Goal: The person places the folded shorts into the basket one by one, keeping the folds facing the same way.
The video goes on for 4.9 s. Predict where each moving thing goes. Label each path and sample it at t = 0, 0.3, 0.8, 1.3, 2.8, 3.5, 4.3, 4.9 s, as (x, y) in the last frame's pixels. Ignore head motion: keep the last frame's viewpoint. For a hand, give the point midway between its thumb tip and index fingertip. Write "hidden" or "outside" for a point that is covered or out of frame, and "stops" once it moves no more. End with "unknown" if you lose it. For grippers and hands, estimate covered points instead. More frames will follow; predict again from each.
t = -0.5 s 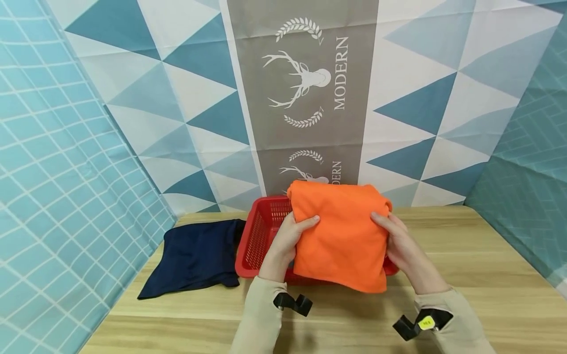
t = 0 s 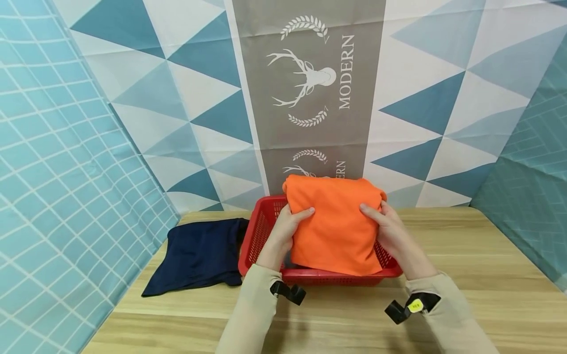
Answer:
folded orange shorts: (335, 224) (328, 224) (325, 231) (326, 235) stops
left hand: (307, 205) (301, 206) (299, 217) (295, 222) (299, 240) (297, 244) (282, 236) (256, 227)
right hand: (357, 202) (348, 203) (346, 209) (347, 214) (333, 236) (334, 235) (326, 223) (300, 225)

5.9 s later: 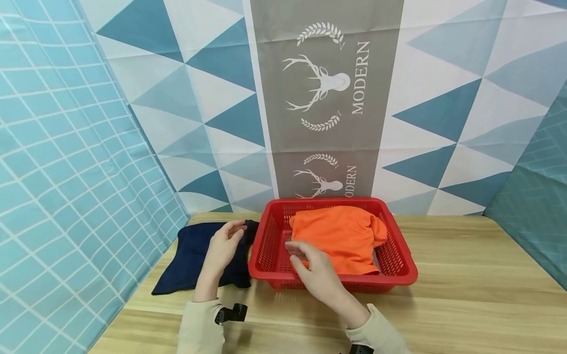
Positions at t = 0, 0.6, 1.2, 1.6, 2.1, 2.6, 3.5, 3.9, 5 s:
folded navy shorts: (204, 255) (204, 255) (204, 255) (204, 255) (204, 255) (204, 255) (204, 255) (218, 250) (219, 260)
left hand: (238, 227) (228, 229) (221, 236) (212, 241) (205, 245) (196, 244) (181, 243) (179, 239) (188, 253)
right hand: (281, 253) (264, 271) (244, 287) (231, 294) (227, 294) (229, 280) (231, 268) (234, 262) (229, 267)

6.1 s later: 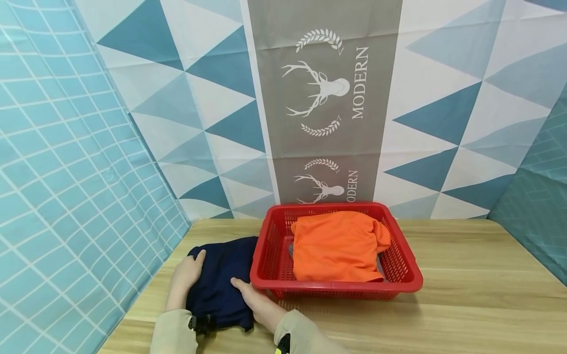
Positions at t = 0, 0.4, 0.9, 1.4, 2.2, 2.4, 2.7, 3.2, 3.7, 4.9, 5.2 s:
folded navy shorts: (221, 281) (218, 282) (212, 282) (201, 281) (190, 281) (188, 279) (191, 274) (199, 267) (212, 257) (269, 243) (285, 236)
left hand: (191, 257) (190, 251) (185, 248) (174, 245) (156, 243) (160, 244) (171, 248) (177, 239) (184, 234) (244, 223) (262, 219)
right hand: (238, 275) (236, 274) (231, 274) (212, 279) (199, 278) (200, 272) (207, 264) (235, 249) (240, 234) (293, 221) (311, 216)

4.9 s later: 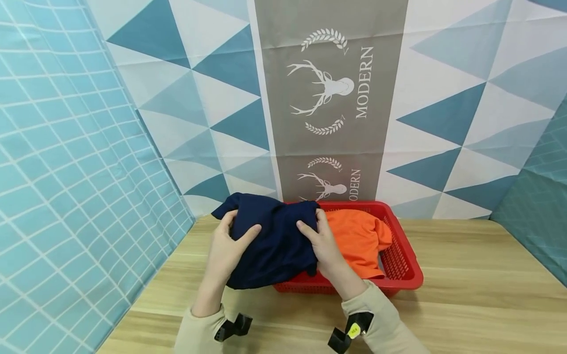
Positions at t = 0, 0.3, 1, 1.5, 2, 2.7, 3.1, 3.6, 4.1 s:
folded navy shorts: (272, 239) (288, 233) (320, 227) (330, 221) (333, 232) (332, 236) stops
left hand: (249, 219) (265, 216) (295, 214) (304, 209) (308, 214) (302, 228) (307, 226) (314, 240) (313, 249)
right hand: (296, 218) (314, 213) (346, 209) (355, 205) (350, 212) (360, 217) (351, 221) (351, 231) (352, 243)

